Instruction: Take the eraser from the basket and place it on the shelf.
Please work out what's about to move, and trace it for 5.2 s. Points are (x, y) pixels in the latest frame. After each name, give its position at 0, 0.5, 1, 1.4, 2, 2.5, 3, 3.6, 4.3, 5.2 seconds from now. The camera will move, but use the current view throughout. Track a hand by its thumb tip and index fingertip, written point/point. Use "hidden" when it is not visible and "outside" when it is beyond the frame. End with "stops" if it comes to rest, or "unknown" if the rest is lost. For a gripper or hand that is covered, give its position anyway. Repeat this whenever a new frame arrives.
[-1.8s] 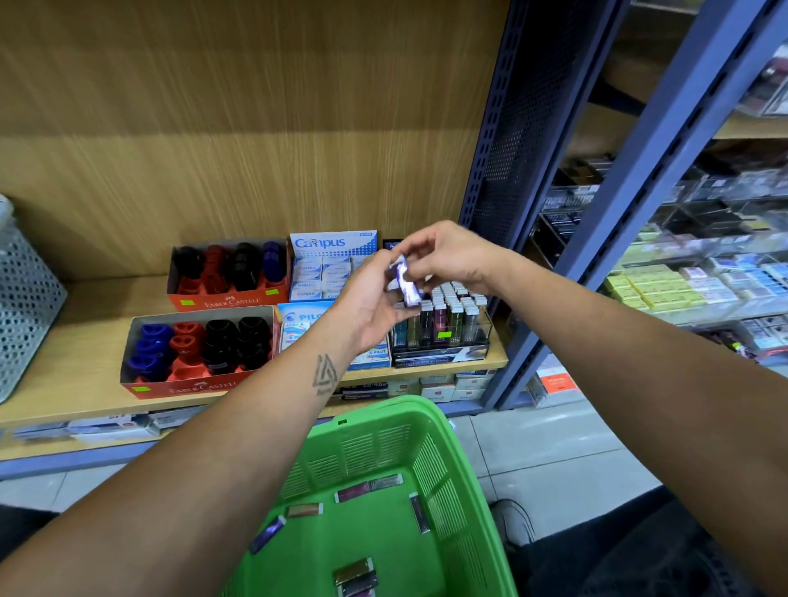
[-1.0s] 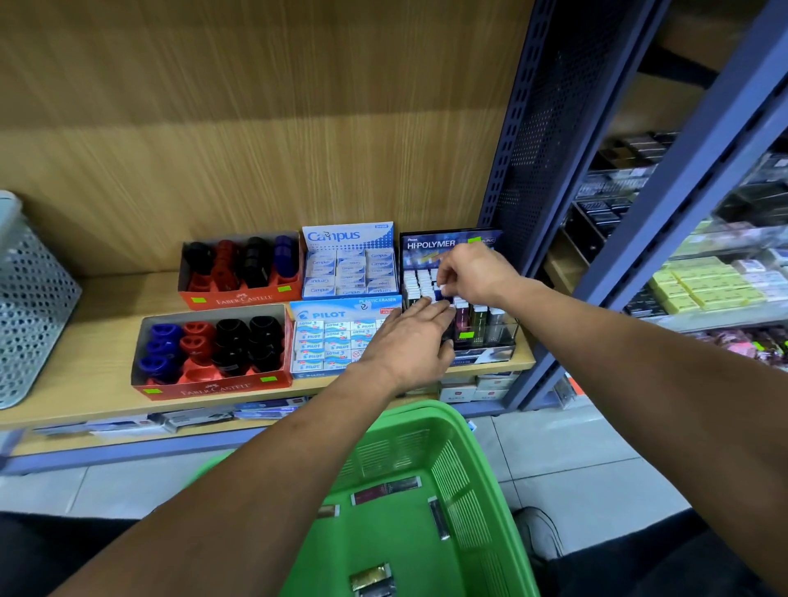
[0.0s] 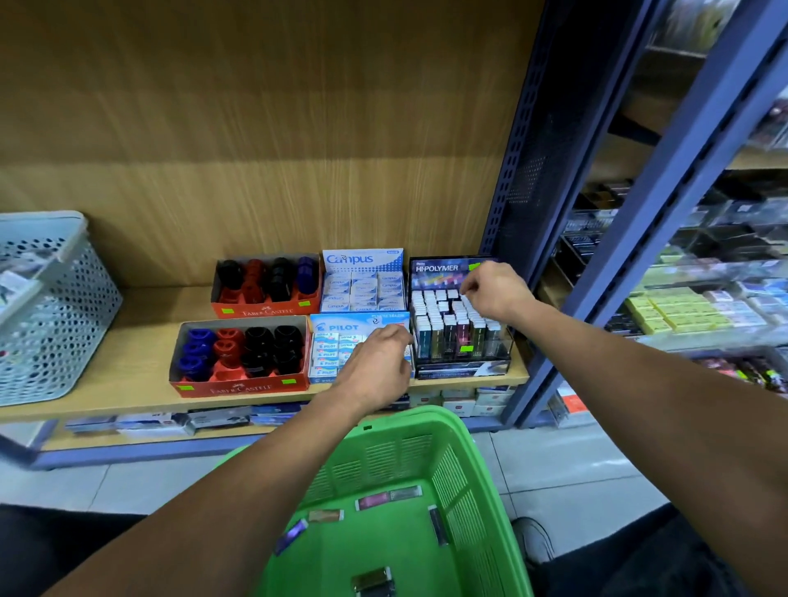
gold case: (372, 577) (372, 577) (372, 577) hidden hidden hidden hidden (355, 469) (375, 357) (391, 349)
bronze case: hidden outside outside hidden hidden hidden hidden (358, 501) (359, 382) hidden
magenta case: hidden outside outside outside (363, 545) (361, 552) hidden hidden hidden hidden
left hand: (400, 359)/(410, 341) (327, 493)/(332, 497) outside/(302, 557) outside/(344, 565) (332, 563)/(338, 516) (341, 565)/(332, 522) (344, 555)/(342, 557) (365, 466)/(385, 462) (358, 356)/(374, 358) (380, 327)/(393, 333)
right hand: (473, 289)/(462, 294) (358, 450)/(354, 460) outside/(380, 550) outside/(355, 557) (375, 580)/(371, 514) (378, 575)/(372, 518) (363, 547)/(367, 541) (352, 492)/(350, 484) (387, 370)/(389, 362) (398, 367)/(402, 355)

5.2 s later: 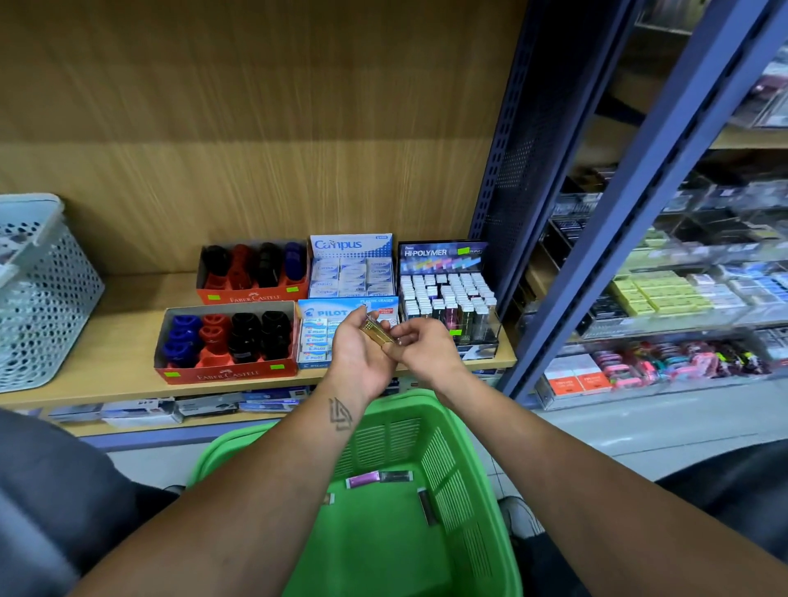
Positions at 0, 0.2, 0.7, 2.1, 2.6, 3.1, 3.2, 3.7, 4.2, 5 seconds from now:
gold case: (379, 332) (380, 332) (407, 330) (496, 311) (489, 300) hidden hidden hidden hidden hidden
bronze case: hidden hidden hidden (422, 352) (432, 349) (427, 328) (429, 313) (445, 307) (441, 311) hidden
magenta case: hidden hidden hidden (414, 356) (423, 350) (408, 323) (401, 323) (385, 323) (388, 326) (422, 303)
dark grey case: hidden hidden hidden hidden hidden (418, 347) (416, 348) (397, 350) (396, 350) (411, 334)
left hand: (368, 311)/(381, 317) (375, 310)/(384, 318) (405, 320)/(398, 325) (427, 329)/(429, 337) (433, 346)/(439, 335) (424, 341)/(436, 333) (417, 338)/(426, 332) (399, 338)/(404, 333) (401, 344)/(407, 337) (417, 325)/(417, 322)
right hand: (387, 351)/(390, 338) (390, 349)/(391, 338) (408, 341)/(410, 328) (506, 296)/(499, 297) (511, 296)/(492, 289) (429, 325)/(427, 313) (435, 300)/(434, 290) (458, 297)/(449, 294) (449, 300)/(438, 295) (431, 299)/(428, 294)

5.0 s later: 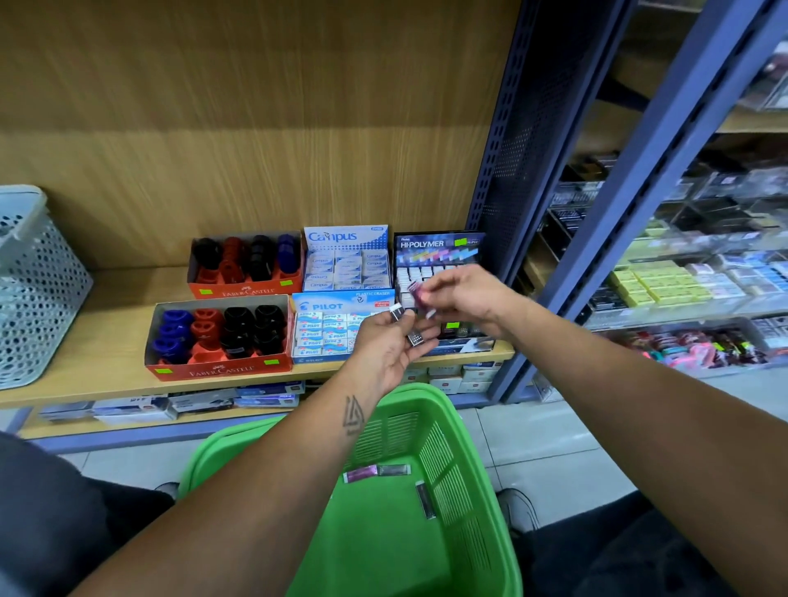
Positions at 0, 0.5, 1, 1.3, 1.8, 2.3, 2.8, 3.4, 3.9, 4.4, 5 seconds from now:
magenta case: (419, 295) (452, 300) (450, 299) hidden hidden hidden hidden hidden hidden hidden hidden
dark grey case: (408, 327) (402, 336) (409, 327) (423, 304) (480, 298) (482, 298) (474, 275) (475, 277) (472, 286) hidden hidden
left hand: (413, 318)/(414, 315) (409, 328)/(411, 327) (409, 325)/(423, 322) (427, 308)/(430, 308) (413, 345)/(417, 334) (413, 350)/(418, 343) (409, 339)/(417, 332) (403, 342)/(412, 335) (402, 343)/(409, 337) (363, 359)/(377, 353) (265, 534)/(267, 520)
right hand: (428, 291)/(425, 287) (454, 290)/(449, 279) (443, 290)/(444, 278) (423, 287)/(420, 280) (484, 282)/(484, 282) (493, 278)/(489, 279) (480, 264)/(474, 263) (480, 266)/(473, 266) (484, 276)/(472, 281) (436, 274)/(415, 276) (386, 481)/(382, 469)

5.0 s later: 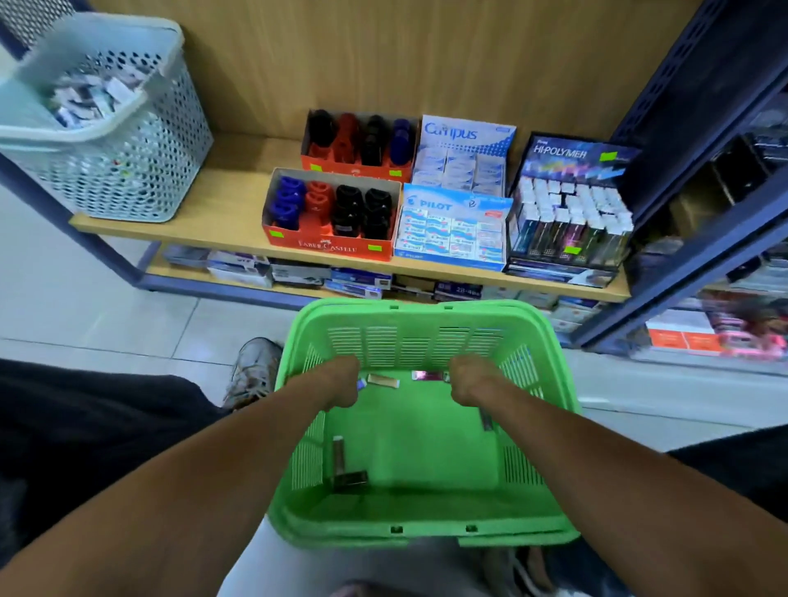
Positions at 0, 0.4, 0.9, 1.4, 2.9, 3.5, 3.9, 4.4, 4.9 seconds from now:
pink case with white cap: (427, 375) (427, 375) (427, 375) (427, 375) (427, 375) (420, 377) (412, 389) (402, 403) (391, 418)
black case with white cap: (486, 420) (486, 420) (486, 420) (486, 420) hidden hidden hidden (440, 406) hidden
purple case with white cap: (361, 383) (361, 383) (361, 383) hidden hidden hidden hidden (396, 375) (375, 378)
dark brown case: (339, 455) (352, 434) (369, 408) (384, 386) hidden hidden hidden hidden hidden
black case with white cap: (351, 479) (351, 479) (352, 480) (400, 395) hidden hidden hidden hidden hidden
left hand: (348, 399)/(350, 388) (356, 426)/(356, 421) (355, 435)/(355, 427) (381, 394)/(389, 393) (371, 420)/(381, 389) (381, 407)/(390, 392) (392, 402)/(391, 394) (397, 393)/(402, 392) (378, 397)/(374, 396)
right hand: (459, 387)/(455, 376) (385, 464)/(374, 450) (343, 479)/(345, 472) (401, 414)/(399, 409) (458, 397)/(460, 388) (446, 417)/(439, 402) (432, 395)/(428, 386) (427, 404)/(438, 397) (408, 413)/(405, 407)

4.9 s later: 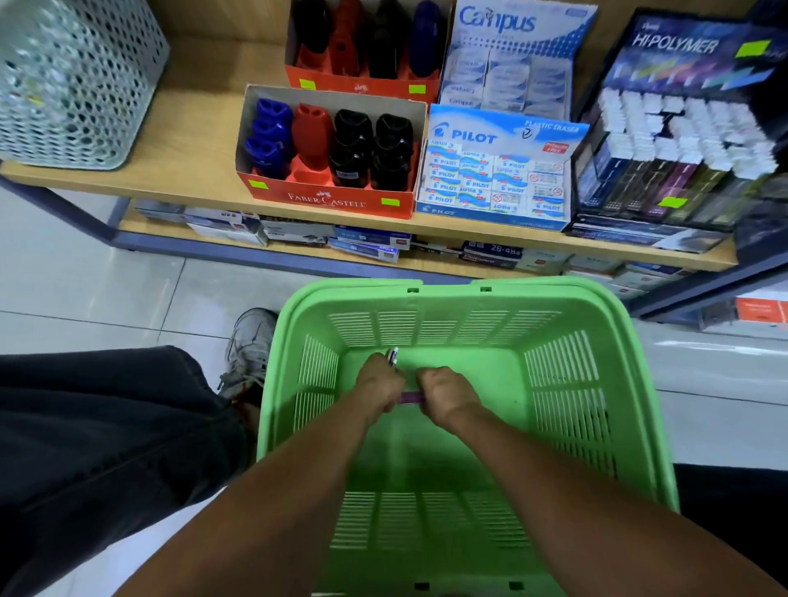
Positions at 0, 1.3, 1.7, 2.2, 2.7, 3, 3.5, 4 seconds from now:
pink case with white cap: (411, 398) (635, 125) (713, 154) (692, 175) hidden hidden hidden hidden
grey case with white cap: hidden hidden (651, 178) (661, 190) (663, 183) (730, 129) (652, 208) (719, 162)
black case with white cap: hidden (696, 213) hidden hidden hidden (698, 149) (729, 124) (769, 91)
purple case with white cap: (393, 357) (595, 154) (595, 142) (599, 159) (593, 157) (601, 142) (617, 140) (680, 71)
tan case with white cap: hidden (586, 216) (590, 205) (598, 216) (598, 216) (604, 206) hidden hidden
dark brown case: hidden (576, 230) (579, 213) hidden hidden hidden hidden hidden
left hand: (396, 377)/(392, 376) (640, 176)/(672, 186) (640, 169)/(660, 183) (645, 192)/(654, 186) (651, 188)/(637, 186) (651, 173)/(642, 162) (636, 187)/(636, 162) (711, 146)/(713, 109)
right hand: (431, 396)/(427, 387) (661, 143)/(681, 130) (746, 125)/(747, 109) (708, 148)/(707, 143) (688, 134)/(690, 145) (743, 111)/(745, 103) (665, 197)/(666, 200) (727, 126)/(714, 96)

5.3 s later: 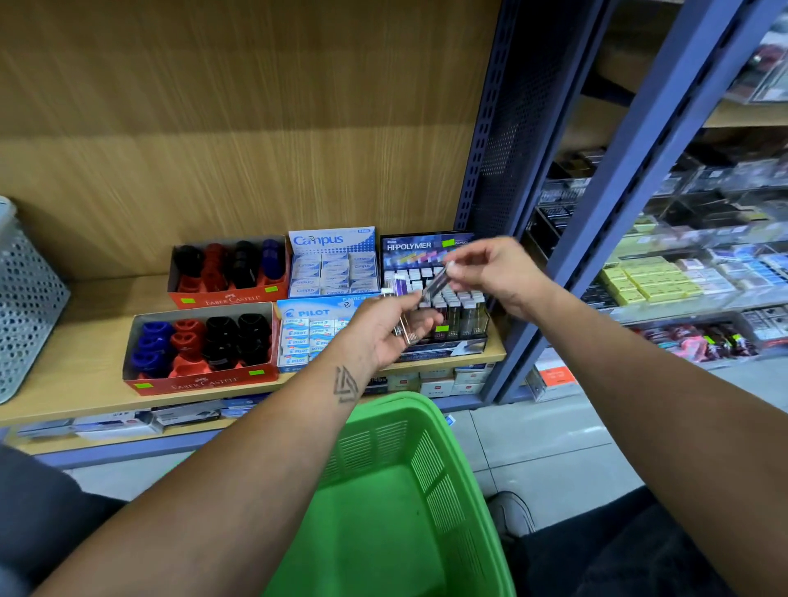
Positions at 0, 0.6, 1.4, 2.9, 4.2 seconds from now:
black case with white cap: (437, 283) (488, 284) (466, 267) (468, 276) (456, 280)
purple case with white cap: (401, 287) (399, 298) (400, 304) (397, 307) (393, 313)
left hand: (421, 299)/(422, 303) (415, 314)/(398, 311) (417, 314)/(409, 318) (410, 320)/(398, 320) (407, 327)/(409, 333)
right hand: (455, 266)/(451, 257) (489, 266)/(480, 266) (473, 257)/(469, 254) (479, 265)/(473, 262) (472, 276)/(446, 268)

